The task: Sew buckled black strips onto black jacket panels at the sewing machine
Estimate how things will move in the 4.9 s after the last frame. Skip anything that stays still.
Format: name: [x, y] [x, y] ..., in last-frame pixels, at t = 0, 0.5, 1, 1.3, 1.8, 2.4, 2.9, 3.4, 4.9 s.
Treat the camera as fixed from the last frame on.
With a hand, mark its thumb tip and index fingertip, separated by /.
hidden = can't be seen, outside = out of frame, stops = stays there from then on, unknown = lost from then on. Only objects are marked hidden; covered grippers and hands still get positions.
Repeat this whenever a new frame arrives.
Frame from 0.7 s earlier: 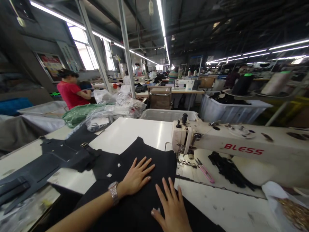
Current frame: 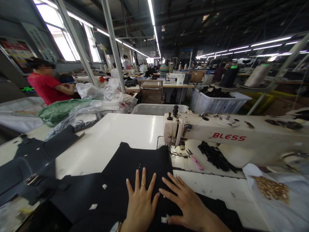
black jacket panel: [135, 193] [136, 194] [147, 185] [149, 186] [146, 186] stops
short black strip: hidden hidden hidden [215, 158] [187, 167] [185, 169] [183, 167] [182, 166] [178, 167]
small gold buckle: hidden hidden hidden hidden hidden hidden [261, 182] [208, 170] [180, 168]
left hand: [154, 191]/[156, 173] [157, 201]/[157, 180] [174, 171]/[177, 172] [174, 170]/[178, 170] [183, 165]/[186, 166] [183, 168]/[183, 168] [183, 166]/[181, 165] [182, 165]/[179, 165] [181, 167]/[177, 168]
right hand: [169, 224]/[160, 190] [173, 223]/[163, 190] [203, 167]/[201, 167] [216, 156]/[214, 157] [192, 167]/[190, 169] [258, 183]/[254, 183] [264, 183]/[261, 184] [210, 167]/[209, 170] [180, 170]/[182, 166]

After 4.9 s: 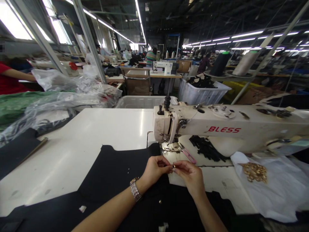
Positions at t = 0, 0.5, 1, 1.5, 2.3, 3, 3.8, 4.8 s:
black jacket panel: [135, 203] [135, 203] [135, 203] [135, 203] [135, 203] [135, 203] [135, 203] [139, 192]
short black strip: [172, 167] [173, 166] [173, 166] [173, 170] [172, 166] [173, 166] [173, 167] [161, 151]
left hand: [175, 167]/[170, 167] [175, 167]/[173, 167] [173, 166]/[172, 166] [172, 171]/[171, 171] [172, 167]/[165, 167] [172, 168]/[165, 165] [174, 170]/[171, 167] [158, 157]/[160, 158]
right hand: [173, 169]/[175, 164] [174, 168]/[177, 165] [174, 167]/[176, 166] [173, 171]/[177, 173] [173, 169]/[173, 170] [174, 169]/[174, 170] [176, 166]/[177, 172] [171, 191]/[168, 180]

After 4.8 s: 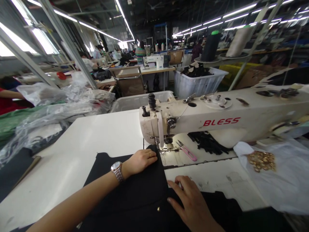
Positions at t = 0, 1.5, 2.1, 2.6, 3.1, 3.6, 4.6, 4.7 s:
black jacket panel: [133, 206] [131, 204] [132, 200] stops
short black strip: [157, 153] [157, 147] stops
left hand: [155, 160]/[158, 160] [154, 151]/[156, 150] stops
right hand: [172, 196]/[168, 184] [171, 195]/[169, 188] [171, 192]/[168, 187] [170, 190]/[168, 188] [170, 189]/[167, 187] stops

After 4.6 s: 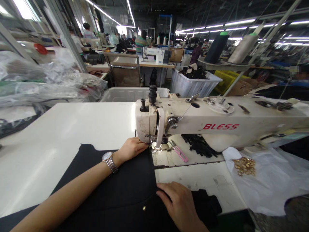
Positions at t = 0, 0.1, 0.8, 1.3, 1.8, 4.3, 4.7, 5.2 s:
black jacket panel: outside outside outside outside outside [64, 199] [59, 230] outside
short black strip: [149, 146] [149, 146] [150, 146] [149, 146] [143, 141] hidden hidden hidden
left hand: [147, 147]/[147, 148] [147, 147]/[147, 148] [147, 147]/[147, 148] [148, 147]/[145, 148] [142, 142]/[141, 144] [100, 174]/[105, 153] [106, 183]/[107, 164] [125, 226]/[122, 197]
right hand: [160, 189]/[156, 188] [160, 189]/[156, 188] [160, 190]/[156, 188] [160, 185]/[157, 187] [157, 174]/[157, 178] unknown

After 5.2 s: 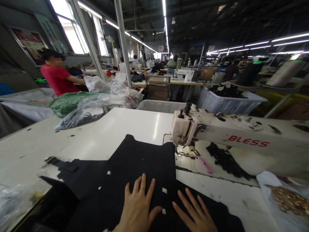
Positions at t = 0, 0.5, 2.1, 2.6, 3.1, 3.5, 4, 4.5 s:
black jacket panel: [135, 190] [139, 192] [151, 181] stops
small gold buckle: hidden hidden hidden hidden hidden [269, 185] [181, 165] [185, 165]
left hand: [155, 199]/[154, 179] [168, 167]/[174, 157] [182, 169]/[183, 171] [184, 171]/[183, 173] [184, 170]/[182, 172] [184, 170]/[182, 171] [181, 165]/[179, 168] [180, 164]/[180, 166]
right hand: [181, 223]/[173, 203] outside/[178, 213] [186, 167]/[184, 170] [292, 199]/[288, 199] [274, 190]/[270, 189] [269, 183]/[274, 189] [182, 164]/[187, 167] [186, 162]/[181, 159]

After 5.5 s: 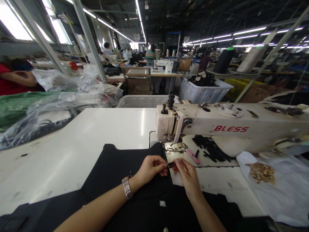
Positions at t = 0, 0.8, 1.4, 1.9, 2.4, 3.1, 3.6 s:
small gold buckle: [173, 164] [168, 167] [166, 166] [166, 167] [164, 169] [165, 168] hidden
left hand: [170, 164]/[167, 167] [168, 172]/[164, 171] [168, 169]/[160, 168] [167, 170]/[159, 170] [166, 171]/[159, 169] [167, 171]/[157, 164] [167, 173]/[172, 172]
right hand: [173, 160]/[171, 164] [167, 169]/[168, 171] [169, 170]/[168, 170] [170, 169]/[169, 166] [170, 168]/[167, 167] [169, 168]/[168, 170] [171, 164]/[175, 173]

